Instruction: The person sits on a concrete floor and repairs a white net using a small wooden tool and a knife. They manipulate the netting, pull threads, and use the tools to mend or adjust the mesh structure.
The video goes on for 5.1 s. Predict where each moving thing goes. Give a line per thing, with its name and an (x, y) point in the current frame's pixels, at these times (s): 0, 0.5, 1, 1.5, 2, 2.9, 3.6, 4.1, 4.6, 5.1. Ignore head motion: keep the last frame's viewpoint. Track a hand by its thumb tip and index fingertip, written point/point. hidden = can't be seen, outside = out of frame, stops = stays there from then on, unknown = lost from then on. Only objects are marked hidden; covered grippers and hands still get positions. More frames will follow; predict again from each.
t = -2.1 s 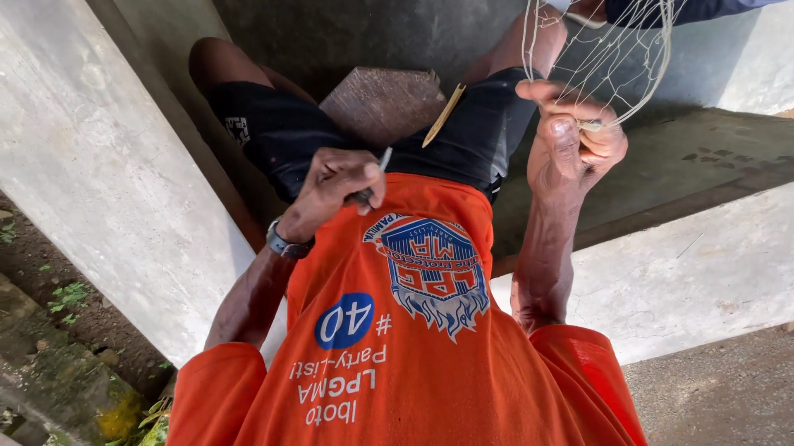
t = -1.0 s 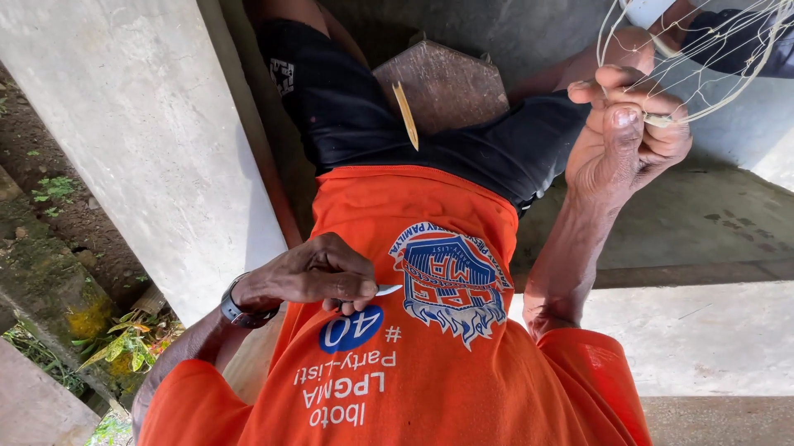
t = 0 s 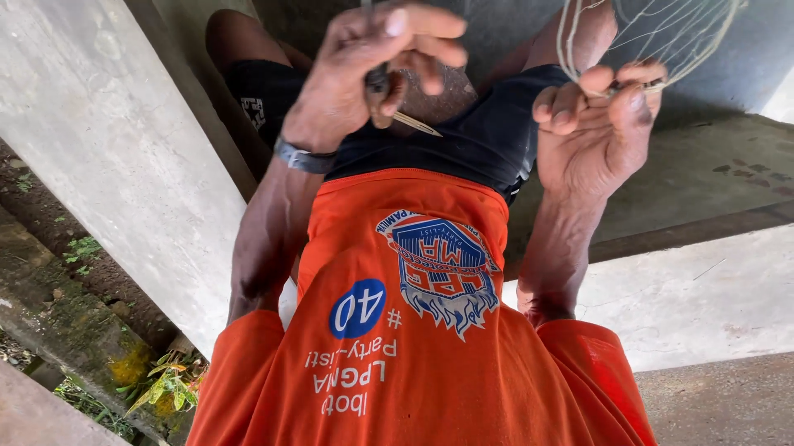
white fishing net: (645, 35) outside outside outside outside outside outside outside outside outside
knife with wooden handle: (376, 72) (287, 21) outside outside outside outside outside outside outside outside
left hand: (402, 25)/(457, 30) outside outside outside outside outside outside outside outside outside
right hand: (628, 96)/(622, 79) outside outside outside outside outside outside outside outside outside

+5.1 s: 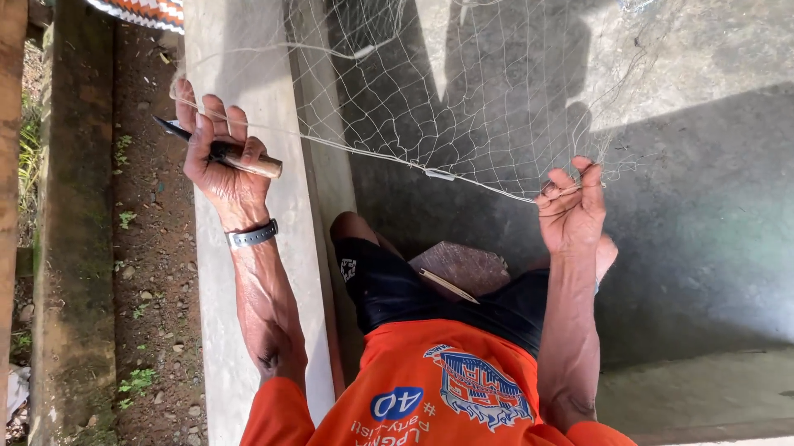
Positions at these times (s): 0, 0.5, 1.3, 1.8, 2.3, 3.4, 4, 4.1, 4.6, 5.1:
white fishing net: (428, 93) (505, 112) (501, 122) (458, 114) (429, 119) (456, 142) (492, 158) (511, 165) (531, 165) (524, 173)
knife with wooden handle: (220, 150) (415, 161) (405, 189) (338, 207) (355, 219) (377, 232) (383, 206) (403, 217) (463, 242) (458, 255)
left hand: (202, 123)/(185, 94) (410, 127)/(435, 111) (406, 156)/(428, 143) (331, 180)/(335, 169) (350, 190)/(354, 181) (377, 203)/(386, 196) (397, 203)/(404, 195) (401, 214)/(414, 213) (461, 238)/(458, 249) (457, 243)/(460, 271)
right hand: (598, 174)/(579, 159) (513, 186)/(503, 167) (483, 205)/(486, 190) (547, 175)/(546, 169) (459, 183)/(452, 174) (469, 230)/(475, 205) (469, 246)/(488, 232) (466, 245)/(490, 237) (471, 251)/(499, 246) (475, 256)/(503, 249)

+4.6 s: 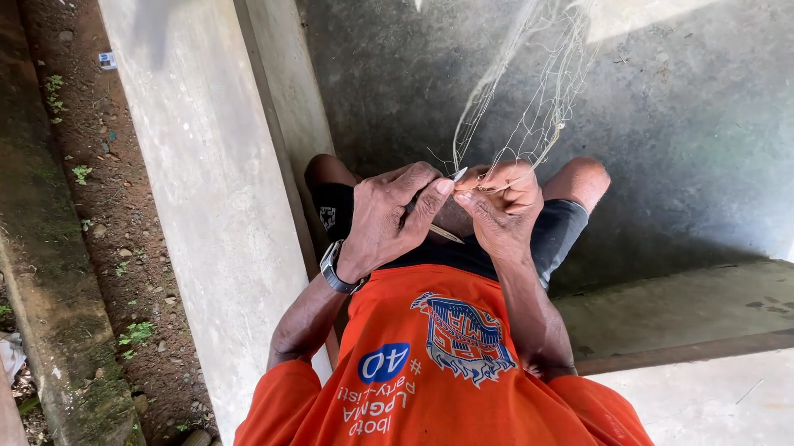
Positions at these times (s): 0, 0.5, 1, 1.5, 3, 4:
white fishing net: (527, 87) (518, 97) (524, 94) (529, 101) (547, 110) (542, 106)
knife with wooden handle: (447, 187) (441, 203) (434, 172) (447, 183) (475, 183) (463, 185)
left hand: (445, 184)/(442, 195) (439, 189)/(445, 221) (430, 178)/(447, 185) (440, 174)/(453, 201) (483, 177)/(452, 184) (467, 168)/(432, 191)
right hand: (457, 194)/(488, 186) (461, 200)/(493, 191) (477, 207)/(506, 192) (475, 212)/(504, 197) (476, 231)/(499, 208) (475, 227)/(498, 209)

